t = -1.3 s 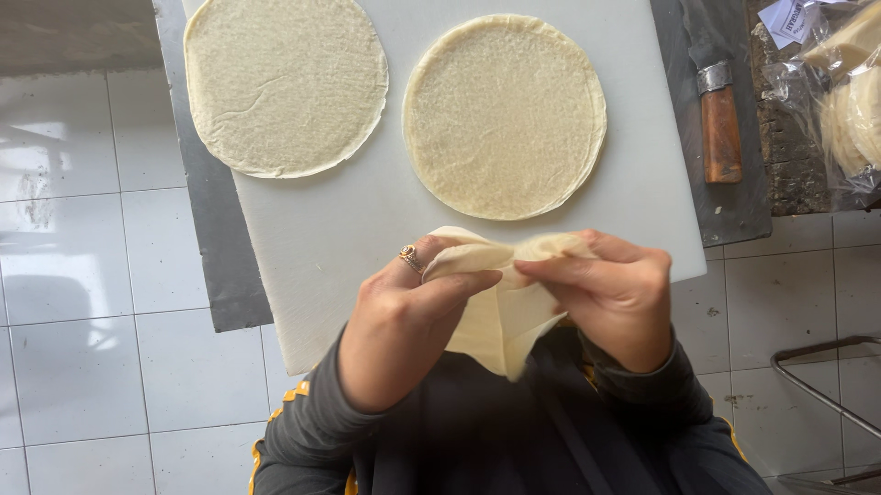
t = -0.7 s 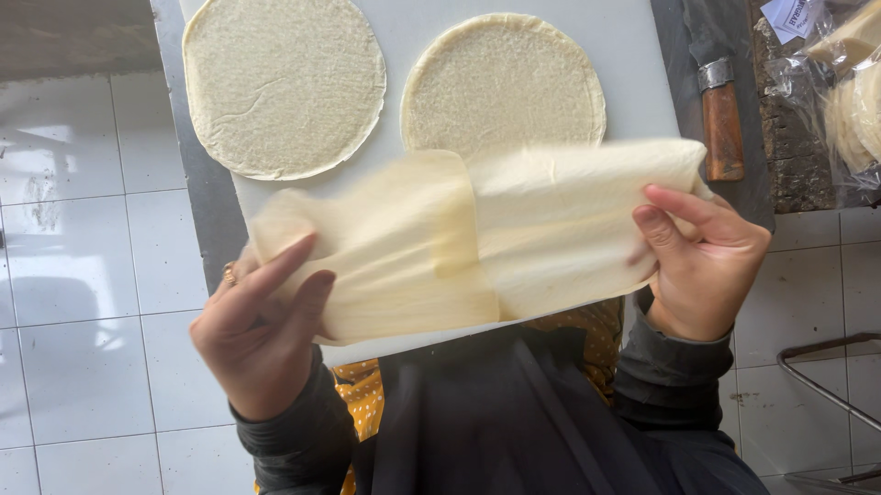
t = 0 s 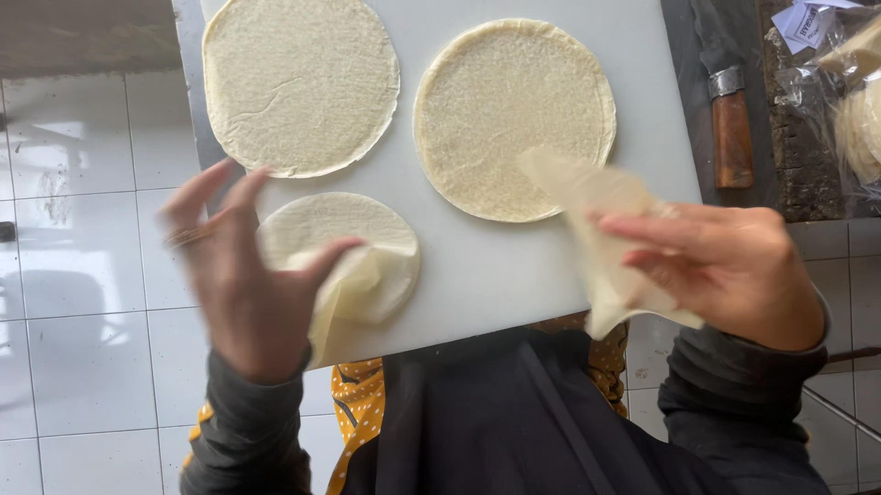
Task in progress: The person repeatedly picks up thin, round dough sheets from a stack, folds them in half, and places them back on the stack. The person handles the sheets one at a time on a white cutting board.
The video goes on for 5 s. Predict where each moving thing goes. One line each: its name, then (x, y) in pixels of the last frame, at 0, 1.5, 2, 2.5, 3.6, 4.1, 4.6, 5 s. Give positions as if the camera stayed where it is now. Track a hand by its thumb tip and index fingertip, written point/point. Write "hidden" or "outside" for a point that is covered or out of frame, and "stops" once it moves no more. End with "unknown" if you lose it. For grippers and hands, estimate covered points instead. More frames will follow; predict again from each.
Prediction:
thin round dough sheet: (613, 241) (513, 131) (514, 122) (514, 122) hidden hidden hidden hidden
thin round dough sheet: (347, 264) (361, 272) (346, 293) (427, 284) (510, 131) (512, 119) stops
thin stack of round dough sheets: (300, 83) (300, 83) (300, 83) (300, 83) (300, 83) (296, 73) (392, 214) (378, 247)
left hand: (377, 265)/(284, 176) (426, 110)/(399, 69) (362, 245)/(349, 232) (415, 232)/(394, 226) (439, 199)/(437, 195) (376, 121)/(369, 125) (395, 254)/(403, 253) (416, 267)/(421, 259)
right hand: (626, 259)/(614, 221) (591, 83)/(604, 43) (489, 162)/(487, 126) (470, 311)/(463, 251) (594, 167)/(585, 159) (586, 171)/(597, 141) (472, 245)/(458, 186) (443, 289)/(428, 246)

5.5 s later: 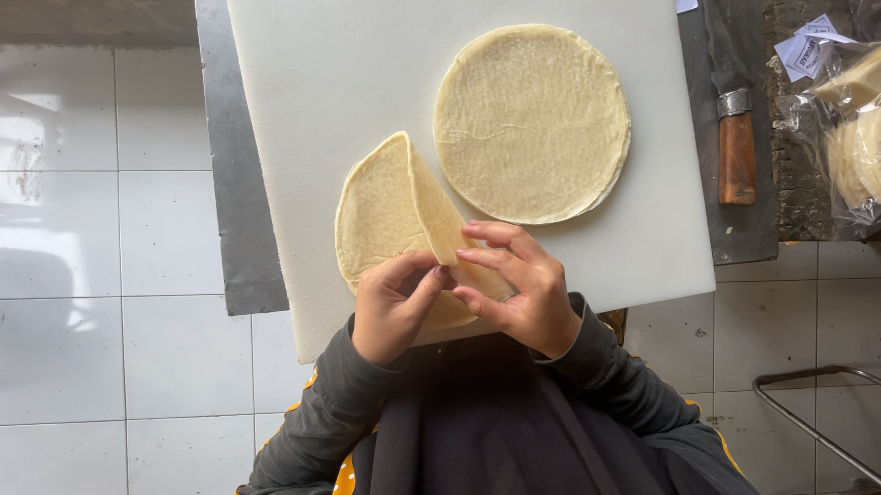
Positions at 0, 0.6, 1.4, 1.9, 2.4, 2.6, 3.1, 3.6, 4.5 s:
thin stack of round dough sheets: (410, 234) (410, 234) (411, 235) (411, 232) (412, 235) (414, 237) (424, 228) (428, 236) (442, 252)
left hand: (440, 271)/(449, 264) (448, 272)/(450, 270) (454, 285)/(455, 279) (453, 274)/(447, 256) (457, 282)/(456, 259) (455, 279)/(439, 277) (444, 273)/(443, 251) (449, 266)/(440, 256) (451, 278)/(451, 268)
right hand: (458, 288)/(463, 252) (461, 272)/(469, 252) (477, 256)/(483, 254) (467, 262)/(478, 259) (455, 278)/(464, 257) (465, 256)/(478, 248) (481, 251)/(476, 243) (472, 261)/(467, 249) (487, 246)/(496, 234)

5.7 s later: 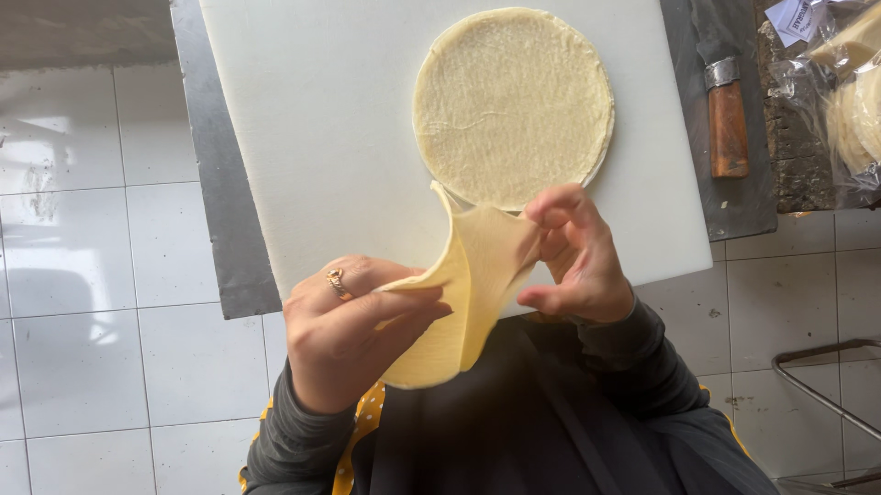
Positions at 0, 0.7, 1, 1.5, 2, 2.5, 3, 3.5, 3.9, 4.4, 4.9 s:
thin stack of round dough sheets: (434, 300) (468, 305) (460, 301) (475, 313) (395, 260) (371, 244) (356, 260) (343, 267) stops
thin round dough sheet: (496, 261) (511, 282) (517, 274) (519, 300) (582, 232) (619, 239) (631, 290) (571, 251) (514, 132) (514, 123) (509, 117)
left hand: (441, 305)/(429, 291) (469, 279)/(448, 271) (436, 283)/(412, 299) (484, 288)/(453, 243) (300, 275)/(300, 279) (274, 208)/(275, 219) (376, 274)/(331, 189) (500, 254)/(494, 233) (464, 63)/(451, 15) (450, 55)/(440, 17) (437, 256)/(391, 245)
right hand: (524, 295)/(527, 217) (500, 257)/(508, 247) (550, 238)/(547, 238) (505, 274)/(514, 263) (670, 209)/(653, 219) (772, 233)/(760, 233) (659, 327)/(664, 306) (625, 222)/(625, 209) (569, 61)/(585, 10) (584, 50)/(593, 10) (546, 107)/(553, 91)

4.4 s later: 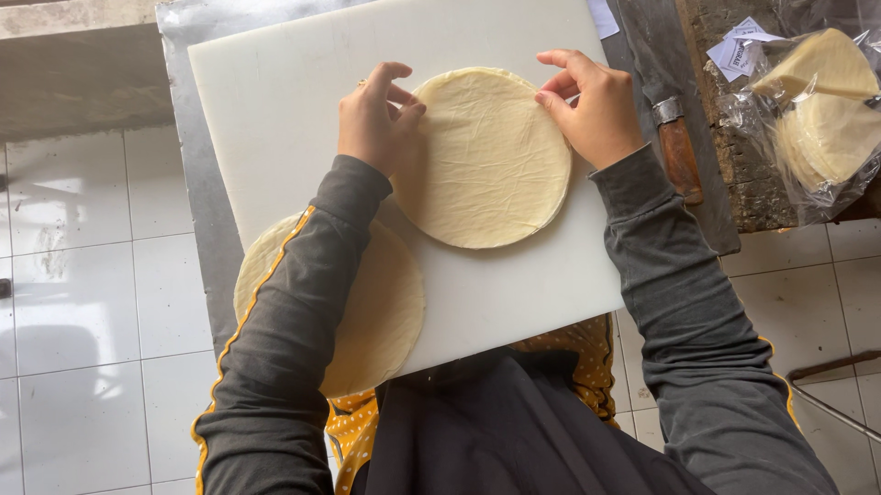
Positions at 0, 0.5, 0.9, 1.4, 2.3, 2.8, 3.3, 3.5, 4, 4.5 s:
thin stack of round dough sheets: (329, 302) (329, 302) (326, 298) (361, 301) (366, 296) (377, 274) (374, 277) (368, 277) (364, 275) (363, 269)
left hand: (418, 105)/(406, 74) (415, 286)/(372, 279) (420, 316)/(405, 315) (418, 315)/(417, 312) (437, 346)/(419, 331) (435, 330)/(426, 330) (414, 331)/(422, 327) (416, 335)/(419, 334) (423, 334)/(426, 325) (433, 336)/(427, 328)
right hand: (537, 93)/(540, 59) (505, 145)/(510, 131) (444, 278)/(446, 269) (425, 332)/(420, 304) (454, 292)/(457, 285) (449, 312)/(442, 289) (435, 327)/(429, 317) (433, 322)/(427, 316) (434, 339)/(428, 323) (444, 334)/(440, 330)

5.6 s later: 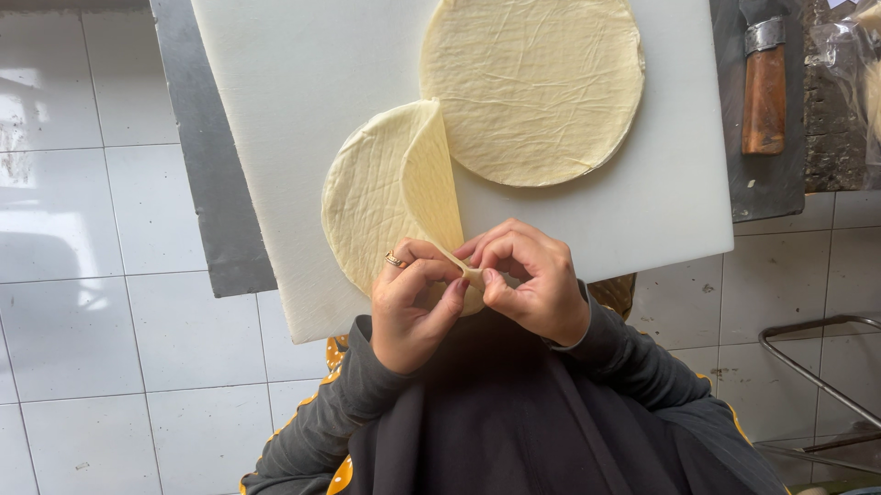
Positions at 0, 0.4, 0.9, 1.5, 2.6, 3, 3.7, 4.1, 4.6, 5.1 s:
thin stack of round dough sheets: (395, 206) (399, 204) (400, 202) (394, 213) (404, 245) (425, 260) (436, 279) (449, 288) (455, 296) (391, 263)
thin round dough sheet: hidden hidden hidden hidden (497, 275) (506, 283) (515, 286) (518, 287) (526, 282) (555, 250)
left hand: (462, 283)/(456, 277) (459, 273)/(448, 272) (443, 282)/(460, 259) (451, 270)/(465, 253) (433, 255)/(448, 244) (435, 255)/(453, 243) (447, 262)/(457, 260) (446, 263)/(458, 247) (453, 267)/(459, 240) (353, 294)/(334, 249)
right hand: (484, 268)/(486, 266) (477, 271)/(487, 253) (480, 259)/(475, 249) (486, 250)/(488, 238) (497, 245)/(495, 234) (499, 244)/(498, 230) (496, 256)/(495, 249) (514, 257)/(494, 245) (520, 246)/(498, 230) (591, 227)/(598, 189)

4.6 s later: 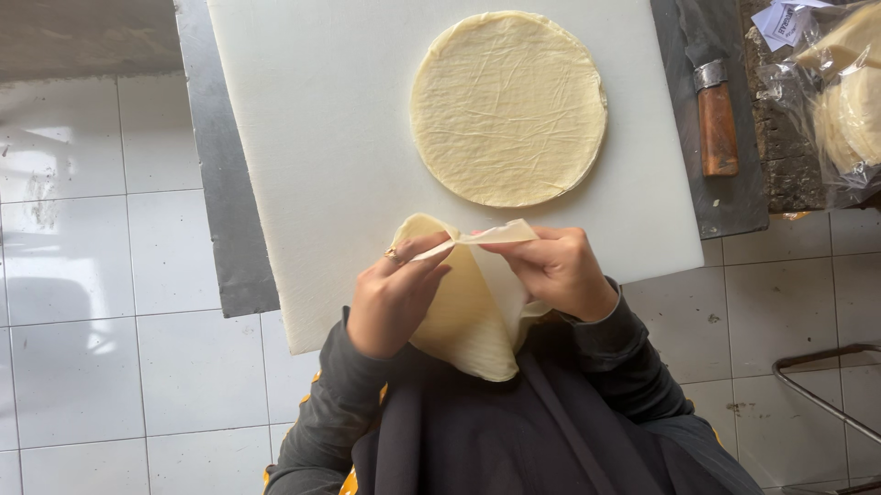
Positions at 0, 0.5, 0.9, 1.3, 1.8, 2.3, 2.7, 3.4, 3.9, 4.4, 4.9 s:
thin stack of round dough sheets: (447, 300) (388, 268) (317, 269) (327, 258) (310, 240) (310, 240) (310, 240) (303, 253) (373, 252) (382, 257) (382, 254)
thin round dough sheet: (509, 282) (536, 254) (562, 242) (609, 264) (579, 244) (521, 105) (517, 107) stops
left hand: (444, 271)/(447, 244) (354, 293)/(337, 250) (242, 277)/(220, 242) (325, 231)/(261, 173) (497, 221)/(497, 187) (469, 153)/(472, 152) (448, 187)/(456, 180) (400, 278)/(371, 263) (436, 285)/(431, 280) (451, 266)/(457, 267) (466, 272)/(455, 269)
right hand: (504, 251)/(483, 236) (567, 232)/(571, 198) (624, 225)/(641, 196) (637, 258)/(663, 190) (597, 237)/(589, 144) (596, 127)/(590, 115) (593, 158)/(584, 155) (565, 212)/(553, 207) (461, 274)/(452, 244) (472, 277)/(469, 262) (475, 264)/(471, 266)

